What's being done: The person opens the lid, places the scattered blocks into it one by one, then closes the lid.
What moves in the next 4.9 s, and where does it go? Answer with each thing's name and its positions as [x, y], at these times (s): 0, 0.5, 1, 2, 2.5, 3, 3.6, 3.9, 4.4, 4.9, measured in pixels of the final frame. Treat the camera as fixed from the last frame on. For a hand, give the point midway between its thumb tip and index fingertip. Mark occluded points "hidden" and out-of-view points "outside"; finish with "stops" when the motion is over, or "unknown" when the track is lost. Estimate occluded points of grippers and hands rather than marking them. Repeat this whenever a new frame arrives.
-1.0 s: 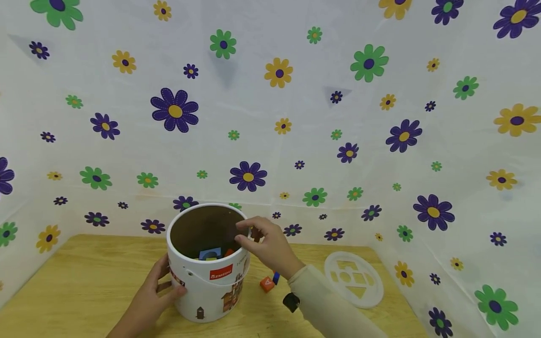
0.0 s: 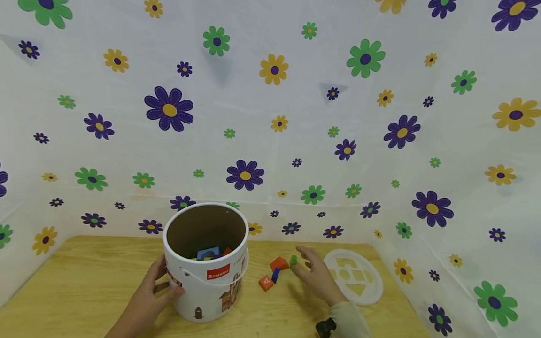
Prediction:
green square block: [293, 261] [293, 261] [294, 261] [290, 263] [293, 259] [288, 255] [264, 246] [250, 240] hidden hidden
right hand: [294, 254] [292, 256] [293, 259] [290, 258] [295, 256] [290, 252] [270, 245] [257, 239] [246, 241] [288, 255]

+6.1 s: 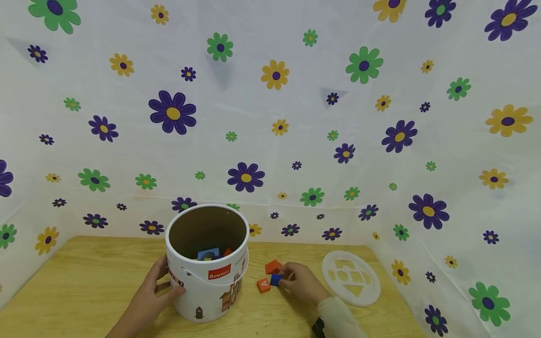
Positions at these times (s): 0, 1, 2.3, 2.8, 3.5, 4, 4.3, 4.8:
blue square block: [276, 280] [272, 248] hidden hidden hidden hidden hidden hidden
orange letter A block: [263, 284] [263, 284] [263, 284] [263, 284] [263, 285] [264, 285] [262, 287] [272, 251]
right hand: [280, 277] [277, 246] [247, 236] [272, 265] [267, 281] [267, 281] [266, 281] [275, 248]

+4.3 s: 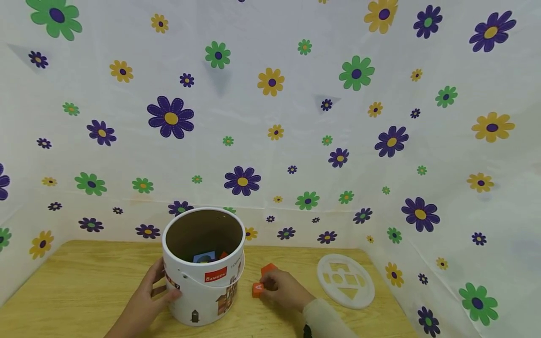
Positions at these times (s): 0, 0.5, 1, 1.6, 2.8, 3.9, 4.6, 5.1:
orange letter A block: [258, 289] [268, 253] [253, 230] [213, 234] hidden hidden hidden hidden
red-orange triangular block: [270, 269] [270, 269] [270, 269] [270, 269] [270, 269] [271, 271] [275, 240] [250, 225]
right hand: [262, 284] [271, 251] [257, 229] [220, 232] [276, 258] [277, 272] [281, 241] [259, 225]

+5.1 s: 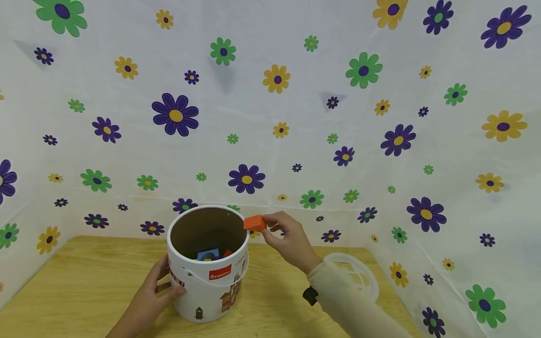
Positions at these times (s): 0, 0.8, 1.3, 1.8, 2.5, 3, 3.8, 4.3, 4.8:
white shape-sorter lid: [351, 279] [351, 279] [351, 279] [351, 279] [344, 274] [336, 272] [334, 273] [326, 279] [305, 257]
red-orange triangular block: [254, 223] [228, 247] hidden hidden hidden hidden hidden hidden hidden
right hand: [263, 223] [234, 233] [264, 236] [324, 274] [328, 288] [324, 288] [357, 281] [351, 283] [333, 259]

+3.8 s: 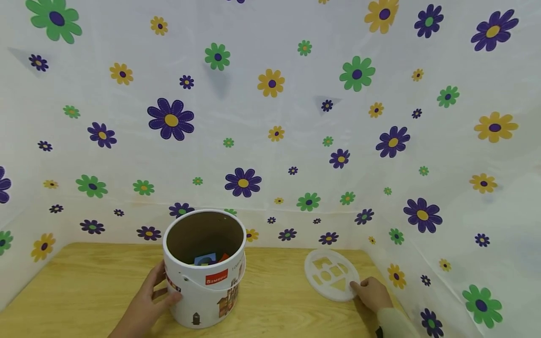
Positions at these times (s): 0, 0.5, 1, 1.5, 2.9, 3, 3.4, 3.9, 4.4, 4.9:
white shape-sorter lid: [332, 275] [324, 282] [302, 260] [269, 231] [201, 237] stops
right hand: [355, 283] [349, 285] [331, 261] [301, 233] [244, 228] [243, 229] [238, 222] [231, 228] stops

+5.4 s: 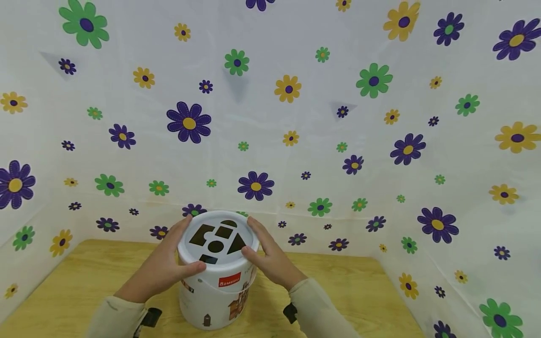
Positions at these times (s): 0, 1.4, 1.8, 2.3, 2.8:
white toy bucket: [217, 279] [217, 279] [218, 278] [220, 280] [242, 293]
white shape-sorter lid: [218, 240] [220, 241] [218, 241] [220, 244] [244, 256]
left hand: [204, 236] [212, 237] [196, 240] [199, 249] [222, 261]
right hand: [247, 230] [244, 231] [249, 237] [253, 248] [275, 259]

